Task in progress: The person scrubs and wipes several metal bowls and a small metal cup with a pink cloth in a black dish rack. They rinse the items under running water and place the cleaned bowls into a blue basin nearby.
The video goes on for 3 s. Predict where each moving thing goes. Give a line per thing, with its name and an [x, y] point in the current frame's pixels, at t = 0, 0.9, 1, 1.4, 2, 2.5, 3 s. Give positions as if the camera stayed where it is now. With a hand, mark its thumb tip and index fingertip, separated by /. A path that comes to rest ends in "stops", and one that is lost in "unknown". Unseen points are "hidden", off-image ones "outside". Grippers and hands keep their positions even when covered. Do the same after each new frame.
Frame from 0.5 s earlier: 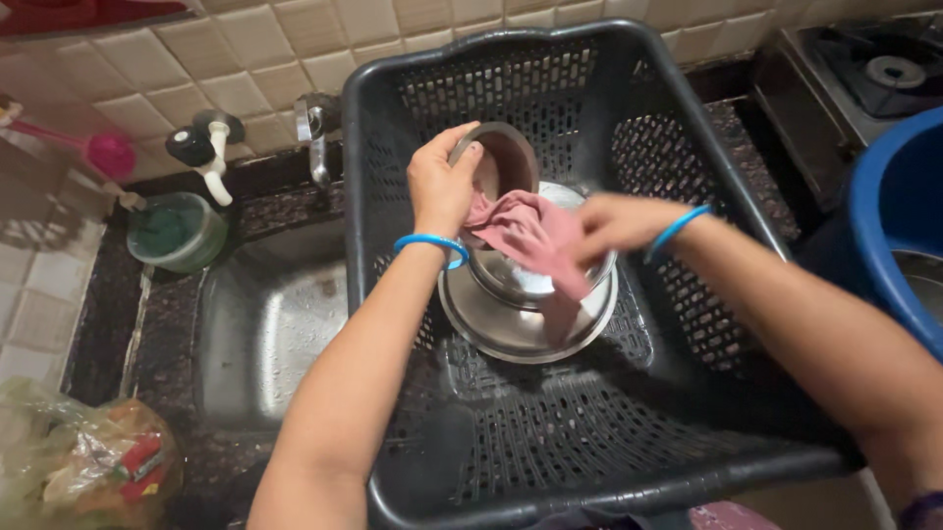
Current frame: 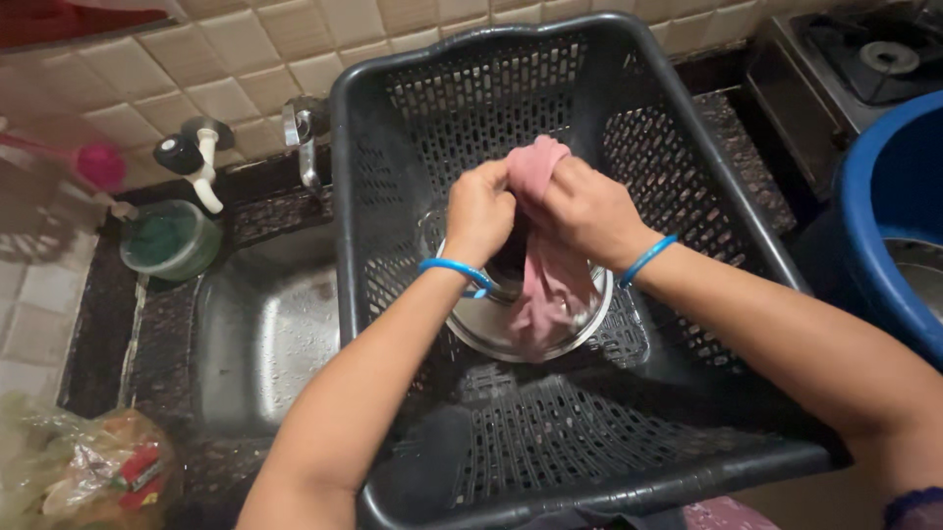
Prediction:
small steel bowl: [508, 224] [498, 161] [501, 162] [523, 187] [549, 194] [542, 191] [529, 204]
pink cloth: [548, 258] [552, 219] [549, 222] [548, 220] [547, 270] [547, 271] [582, 259]
left hand: [501, 192]/[523, 164] [470, 159]/[469, 107] [470, 157]/[467, 106] [507, 148]/[514, 127] [525, 166]/[530, 149] [524, 163]/[530, 145] [527, 179]/[534, 157]
right hand: [531, 205]/[526, 180] [566, 170]/[586, 132] [565, 174]/[581, 131] [563, 192]/[550, 159] [526, 253]/[529, 242] [518, 241]/[532, 225] [545, 249]/[537, 224]

